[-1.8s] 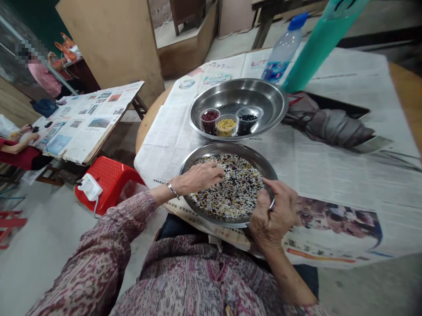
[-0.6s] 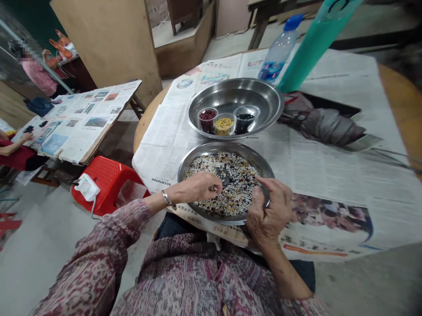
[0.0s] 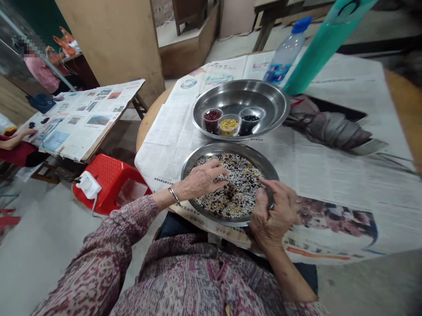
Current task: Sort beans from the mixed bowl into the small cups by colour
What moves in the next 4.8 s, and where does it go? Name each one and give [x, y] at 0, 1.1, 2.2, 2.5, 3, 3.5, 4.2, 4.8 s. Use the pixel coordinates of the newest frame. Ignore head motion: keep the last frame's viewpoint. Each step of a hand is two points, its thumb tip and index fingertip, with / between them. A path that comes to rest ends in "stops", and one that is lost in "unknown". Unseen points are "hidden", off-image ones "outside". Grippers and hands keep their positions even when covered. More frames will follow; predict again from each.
left hand: [227, 184]/[228, 178] [239, 185]/[243, 184] [206, 199]/[206, 179] [231, 192]/[232, 185] [218, 208]/[234, 212] [246, 181]/[254, 181] [256, 190]/[259, 168] [213, 190]/[219, 195]
right hand: [262, 191]/[260, 181] [262, 191]/[260, 181] [260, 191]/[259, 180] [260, 191]/[260, 180] [263, 192]/[259, 181] [261, 191]/[259, 181] [270, 194]/[262, 181] [272, 194]/[263, 182]

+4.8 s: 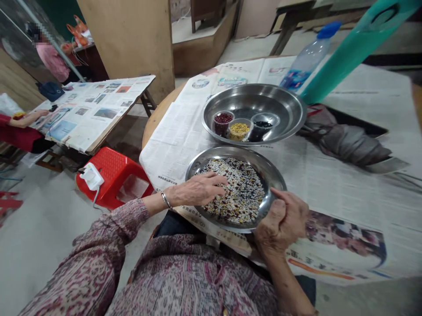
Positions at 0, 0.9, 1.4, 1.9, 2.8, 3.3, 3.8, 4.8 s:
left hand: [216, 193]/[222, 198] [201, 190]/[204, 195] [202, 189]/[203, 194] [200, 190]/[202, 194] [198, 185]/[205, 180] [199, 186]/[205, 183] [208, 203]/[212, 192] [228, 187]/[231, 192]
right hand: [279, 203]/[270, 190] [219, 186]/[216, 176] [232, 194]/[233, 188] [218, 184]/[210, 181] [204, 188]/[196, 181] [224, 196]/[220, 189] [239, 182]/[233, 178] [255, 197]/[250, 186]

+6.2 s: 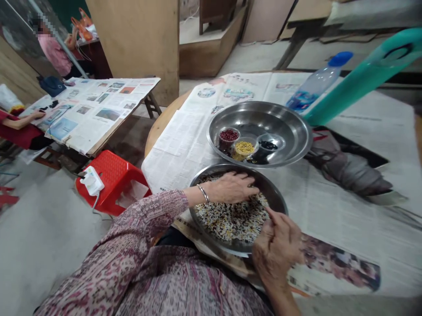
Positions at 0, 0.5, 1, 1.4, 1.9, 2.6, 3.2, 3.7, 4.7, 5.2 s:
left hand: [248, 197]/[253, 191] [228, 215]/[233, 206] [228, 219]/[233, 215] [239, 215]/[244, 214] [220, 228]/[228, 212] [236, 211]/[239, 213] [209, 210]/[211, 211] [206, 211]/[210, 210] [209, 211]/[207, 210] [209, 211]/[207, 211]
right hand: [267, 222]/[266, 206] [265, 221]/[264, 206] [266, 222]/[264, 207] [268, 222]/[264, 207] [265, 221]/[265, 207] [268, 223]/[267, 208] [231, 237]/[223, 239] [213, 201]/[213, 188] [216, 189]/[210, 182] [231, 208]/[231, 203]

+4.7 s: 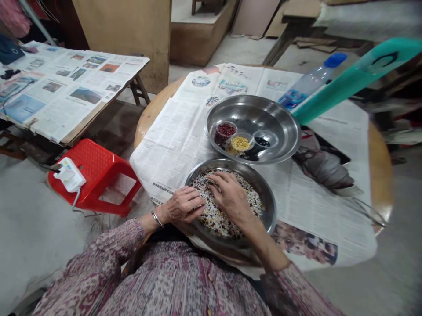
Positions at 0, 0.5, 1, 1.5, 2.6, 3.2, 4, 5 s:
small red bean: hidden hidden hidden hidden hidden [228, 187] [220, 131] hidden
left hand: [206, 208]/[203, 206] [205, 208]/[203, 207] [205, 207]/[203, 206] [204, 206]/[203, 205] [206, 210]/[203, 206] [208, 216]/[203, 212] [208, 216]/[200, 212] [206, 212]/[198, 211]
right hand: [212, 184]/[205, 177] [226, 203]/[225, 197] [220, 216]/[206, 208] [203, 204]/[198, 193] [228, 204]/[225, 197] [229, 187]/[227, 187] [222, 129]/[221, 130] [220, 213]/[218, 217]

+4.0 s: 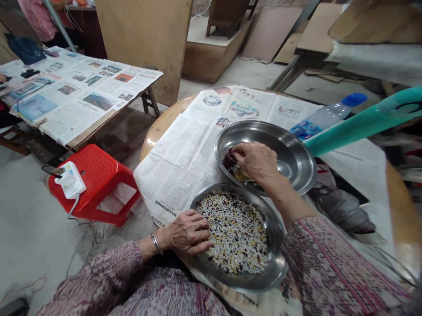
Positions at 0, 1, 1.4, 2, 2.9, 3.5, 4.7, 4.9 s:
left hand: [213, 247]/[204, 240] [211, 242]/[202, 238] [212, 245]/[210, 234] [213, 246]/[209, 233] [214, 244]/[209, 234] [214, 246]/[212, 230] stops
right hand: [233, 152]/[232, 153] [225, 244]/[223, 249] [214, 212]/[210, 208] [232, 207]/[230, 200] [221, 223]/[216, 220] [208, 245]/[202, 240] [235, 219]/[228, 208] [217, 207]/[218, 194]

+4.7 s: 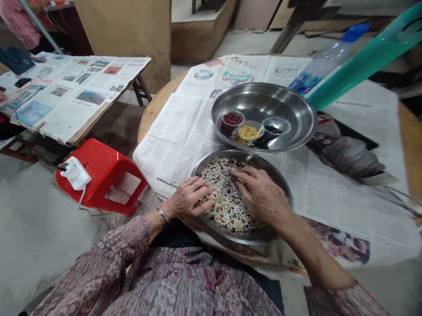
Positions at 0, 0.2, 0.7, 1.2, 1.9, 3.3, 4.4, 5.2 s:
right hand: [235, 182]/[227, 174] [216, 174]/[216, 163] [231, 197]/[225, 197] [239, 190]/[231, 184] [238, 207]/[231, 201] [241, 130]/[241, 129] [240, 197]/[235, 199] [245, 188]/[241, 182]

